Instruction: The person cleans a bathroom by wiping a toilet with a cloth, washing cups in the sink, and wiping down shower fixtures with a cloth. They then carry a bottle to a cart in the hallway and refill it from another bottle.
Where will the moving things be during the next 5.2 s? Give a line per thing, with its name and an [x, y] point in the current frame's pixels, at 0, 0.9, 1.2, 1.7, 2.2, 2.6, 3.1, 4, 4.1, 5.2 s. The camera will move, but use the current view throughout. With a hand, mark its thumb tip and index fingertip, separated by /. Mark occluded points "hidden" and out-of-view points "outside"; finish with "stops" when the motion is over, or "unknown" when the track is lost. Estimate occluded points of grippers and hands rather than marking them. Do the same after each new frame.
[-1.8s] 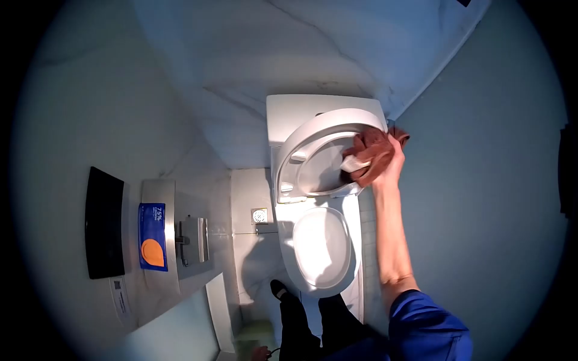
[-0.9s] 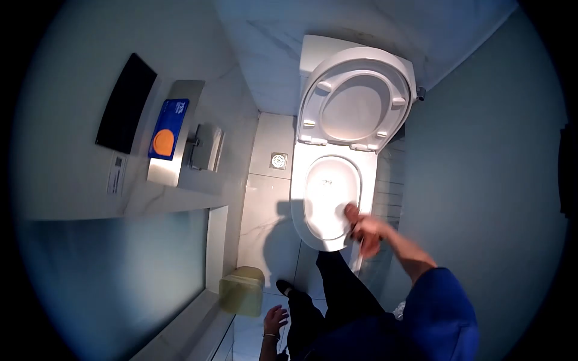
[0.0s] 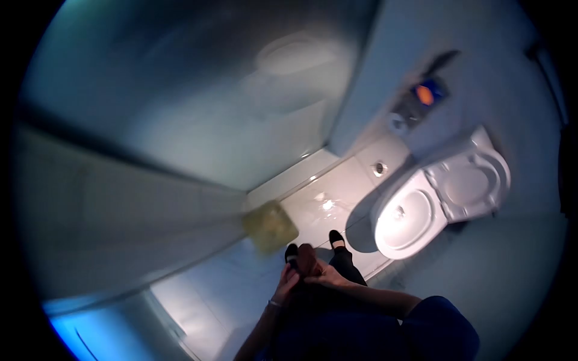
brown cloth: [306, 261] [246, 326] [167, 343] [120, 299] [125, 255] [120, 245] [132, 189] [203, 56] [215, 57] hidden
left hand: [298, 275]/[292, 264] [233, 337]/[235, 325] outside/[165, 348] [166, 356]/[166, 351] [119, 310]/[122, 310] [43, 221]/[46, 210] unknown
right hand: [305, 280]/[304, 263] [245, 309]/[248, 305] [178, 339]/[183, 333] [120, 308]/[126, 304] [121, 262]/[127, 254] [115, 243]/[123, 238] unknown

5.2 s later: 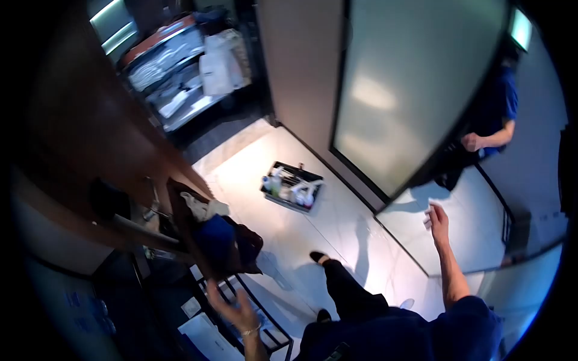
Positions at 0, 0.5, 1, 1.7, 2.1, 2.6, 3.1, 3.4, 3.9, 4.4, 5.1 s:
left hand: [239, 291]/[212, 284] [379, 326]/[393, 312] unknown
right hand: [432, 209]/[429, 206] outside outside [498, 329]/[495, 330] [517, 280]/[515, 279] [524, 229]/[522, 228] [533, 188]/[532, 188] [541, 153]/[539, 153] [537, 127]/[536, 127] [532, 128]/[532, 128] [531, 125]/[530, 125]

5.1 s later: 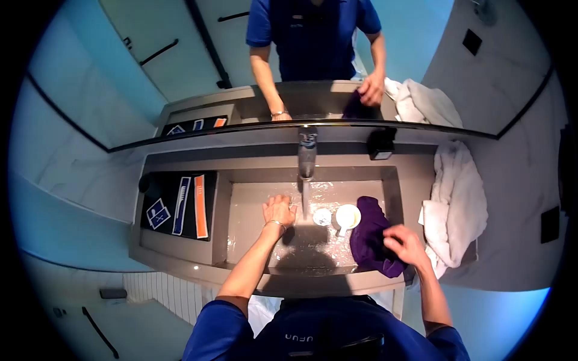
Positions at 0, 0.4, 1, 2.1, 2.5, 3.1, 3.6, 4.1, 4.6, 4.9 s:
purple cloth: [372, 238] [368, 233] [368, 233] [366, 244] [388, 223] [391, 232] [355, 238] [335, 222] [333, 211] [336, 209]
grey tumbler cup: [281, 213] [281, 218] [319, 197] [314, 203] [311, 211] [312, 212] [301, 212] [251, 212] stops
white mug: [347, 218] [343, 228] [315, 250] [315, 250] [315, 250] [270, 249] [266, 246] stops
left hand: [297, 206]/[290, 197] [271, 215]/[276, 204] [325, 191]/[326, 188] [304, 206]/[304, 202] [303, 211]/[297, 209] [272, 239]/[276, 231] [288, 211]/[292, 201] [255, 209]/[251, 197] [286, 202]/[286, 206] [317, 218]/[302, 209]
right hand: [386, 242]/[386, 234] [349, 221]/[344, 215] [345, 204]/[341, 205] [364, 226]/[367, 221] [411, 213]/[422, 208] [430, 212]/[436, 198] [373, 210]/[375, 207] [339, 201]/[341, 189] [370, 217]/[370, 205] [338, 215]/[348, 198]

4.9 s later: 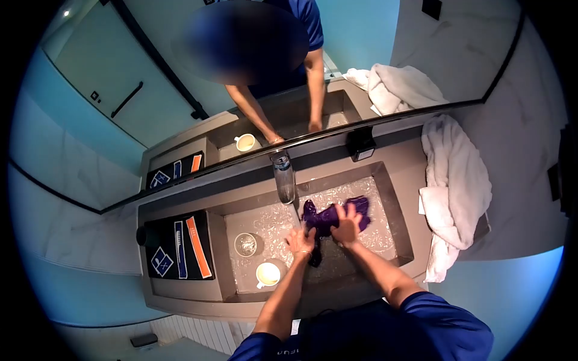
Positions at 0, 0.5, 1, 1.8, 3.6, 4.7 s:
purple cloth: [331, 219] [317, 240] [318, 241] [330, 237] [336, 246] [329, 246]
left hand: [313, 233]/[297, 227] [301, 221]/[312, 224] [308, 235]/[300, 228] [291, 238]/[292, 233] [298, 223]/[302, 226] [318, 233]/[317, 230]
right hand: [333, 225]/[341, 205] [317, 225]/[319, 214] [320, 239]/[315, 222] [377, 239]/[378, 230] [345, 201]/[350, 200] [317, 221]/[323, 199]

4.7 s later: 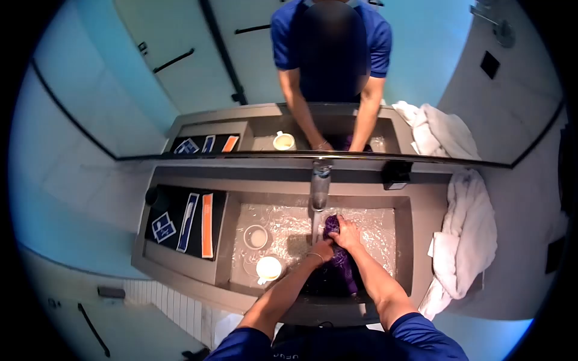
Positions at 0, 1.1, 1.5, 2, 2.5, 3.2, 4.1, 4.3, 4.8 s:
purple cloth: [336, 262] [331, 273] [325, 265] [335, 272] [336, 283] [332, 276] [333, 276] [345, 276] [360, 281]
grey tumbler cup: [256, 237] [306, 239] [312, 231] [308, 246] [306, 250] [318, 230] [320, 237] [325, 236] [360, 247]
left hand: [329, 247]/[328, 244] [306, 227]/[307, 216] [318, 250]/[316, 219] [311, 254]/[318, 240] [306, 256]/[321, 241] [320, 224]/[320, 229] [320, 227]/[318, 233] [329, 231]/[326, 219] [374, 250]/[373, 228]
right hand: [332, 235]/[343, 216] [310, 249]/[310, 239] [320, 246]/[314, 239] [322, 239]/[322, 230] [317, 271]/[309, 250] [318, 247]/[315, 239] [321, 256]/[317, 242] [323, 250]/[319, 237] [369, 268]/[371, 262]

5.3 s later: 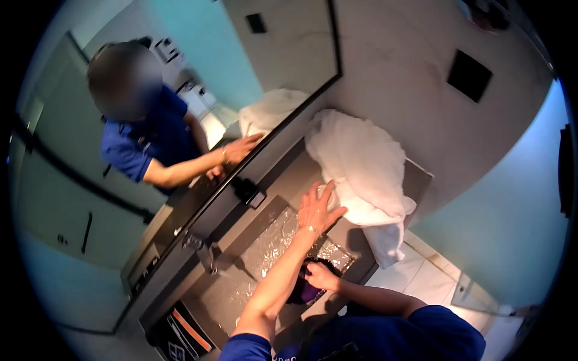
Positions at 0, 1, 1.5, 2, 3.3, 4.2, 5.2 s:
purple cloth: [309, 282] [295, 278] [292, 281] [285, 285] [277, 289] [282, 288] [263, 298]
white mug: hidden [252, 281] [255, 271] [246, 271] [247, 284] [253, 275] [254, 274]
left hand: [342, 208]/[329, 183] [246, 297]/[244, 295] [246, 276]/[242, 274] [234, 282]/[235, 281] [243, 289]/[240, 285] [242, 284]/[242, 283] [236, 272]/[243, 269]
right hand: [300, 274]/[305, 271] [297, 248]/[299, 245] [302, 259]/[293, 253] [285, 268]/[278, 259] [241, 288]/[235, 272] [254, 291]/[238, 286] [262, 285]/[247, 280]

